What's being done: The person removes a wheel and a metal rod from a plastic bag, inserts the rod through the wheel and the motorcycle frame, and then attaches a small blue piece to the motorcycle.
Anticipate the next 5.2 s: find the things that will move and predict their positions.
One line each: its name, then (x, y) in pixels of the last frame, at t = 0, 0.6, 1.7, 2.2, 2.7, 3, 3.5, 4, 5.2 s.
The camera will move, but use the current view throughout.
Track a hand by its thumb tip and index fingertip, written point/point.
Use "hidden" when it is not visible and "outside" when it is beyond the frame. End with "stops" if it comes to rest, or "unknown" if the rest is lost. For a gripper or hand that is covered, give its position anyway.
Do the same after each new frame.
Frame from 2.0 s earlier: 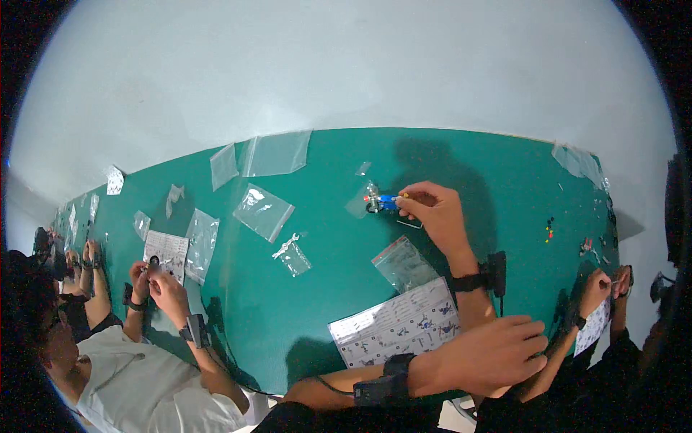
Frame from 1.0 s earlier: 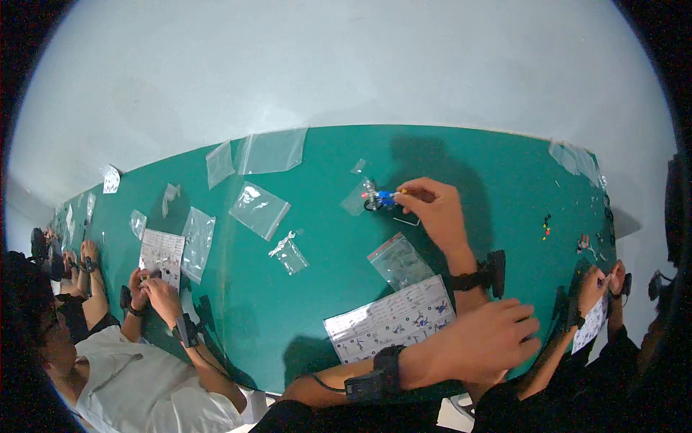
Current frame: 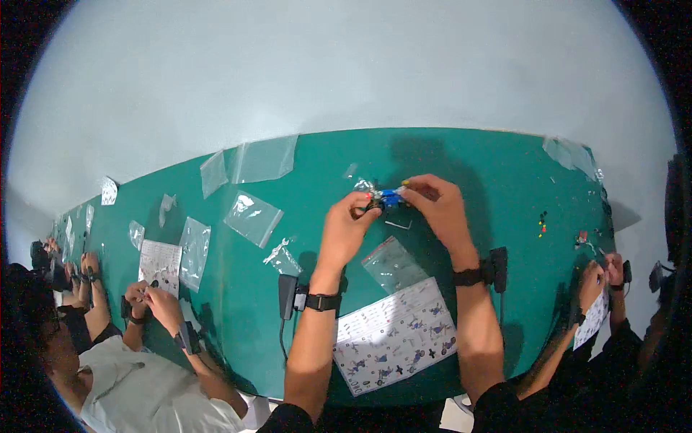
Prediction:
left hand: (378, 212)/(372, 202) (373, 202)/(369, 202) (366, 209)/(371, 192) (368, 205)/(366, 185) (390, 215)/(390, 207) (392, 217)/(392, 210) (392, 217)/(393, 209) (402, 222)/(404, 212) (372, 209)/(366, 196)
right hand: (403, 198)/(405, 185) (402, 204)/(406, 190) (416, 205)/(409, 193) (411, 204)/(412, 194) (412, 200)/(413, 193) (410, 201)/(412, 192) (409, 199)/(411, 191) (412, 200)/(412, 191) (414, 203)/(414, 193)

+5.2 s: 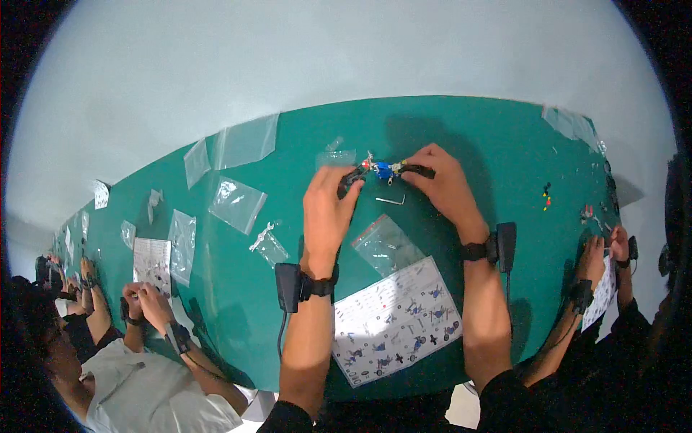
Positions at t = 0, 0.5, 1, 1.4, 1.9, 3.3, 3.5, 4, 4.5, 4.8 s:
left hand: (360, 185)/(352, 171) (357, 185)/(347, 176) (359, 183)/(350, 168) (360, 188)/(351, 171) (364, 181)/(352, 162) (363, 186)/(359, 168) (362, 184)/(358, 168) (364, 179)/(356, 164) (359, 178)/(356, 164) (366, 179)/(361, 151)

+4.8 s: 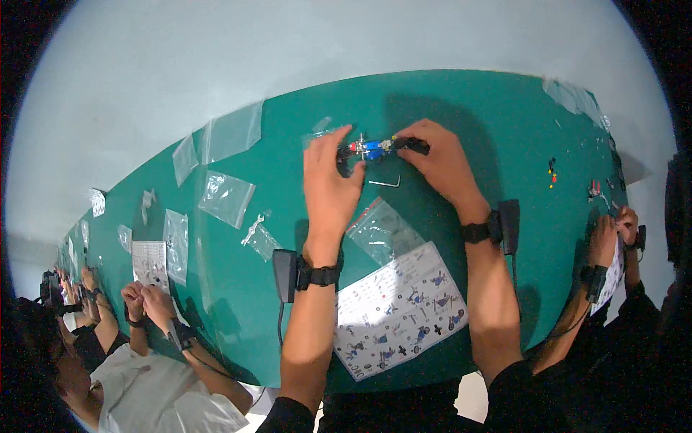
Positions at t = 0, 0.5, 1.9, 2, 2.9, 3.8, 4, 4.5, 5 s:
left hand: (356, 162)/(348, 131) (369, 161)/(358, 134) (370, 157)/(371, 143) (369, 158)/(370, 144) (374, 161)/(371, 146) (375, 163)/(371, 148) (374, 163)/(372, 152) (366, 167)/(366, 153) (369, 161)/(367, 155)
right hand: (401, 153)/(397, 137) (395, 153)/(393, 138) (394, 156)/(393, 140) (393, 157)/(392, 141) (392, 156)/(393, 142) (395, 156)/(393, 142) (395, 156)/(392, 142) (395, 138)/(391, 128) (399, 137)/(395, 129)

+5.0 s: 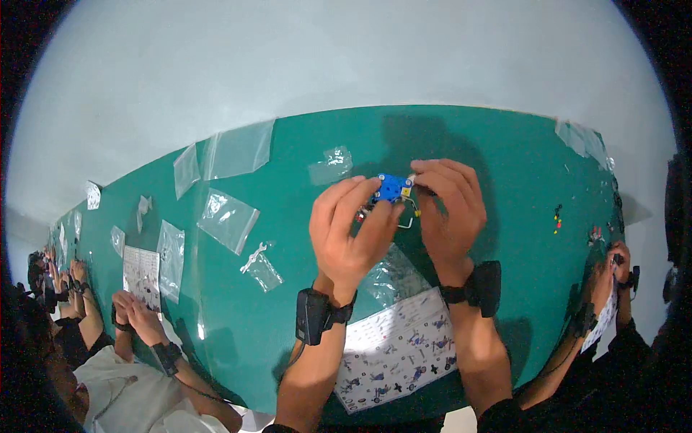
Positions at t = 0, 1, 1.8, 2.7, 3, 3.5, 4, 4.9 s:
small blue and metal toy motorcycle: (390, 188) (376, 208) (384, 196) (382, 184) (384, 191) (384, 191) (385, 188) (386, 183)
left hand: (386, 205)/(387, 201) (370, 213)/(375, 190) (386, 212)/(385, 178) (356, 201)/(356, 166) (362, 204)/(362, 178) (363, 205)/(362, 178) (363, 201)/(355, 185) (368, 196)/(355, 190)
right hand: (419, 183)/(419, 176) (405, 194)/(398, 183) (408, 196)/(407, 179) (409, 194)/(413, 179) (413, 202)/(414, 184) (411, 201)/(414, 182) (411, 200)/(414, 186) (412, 199)/(418, 186)

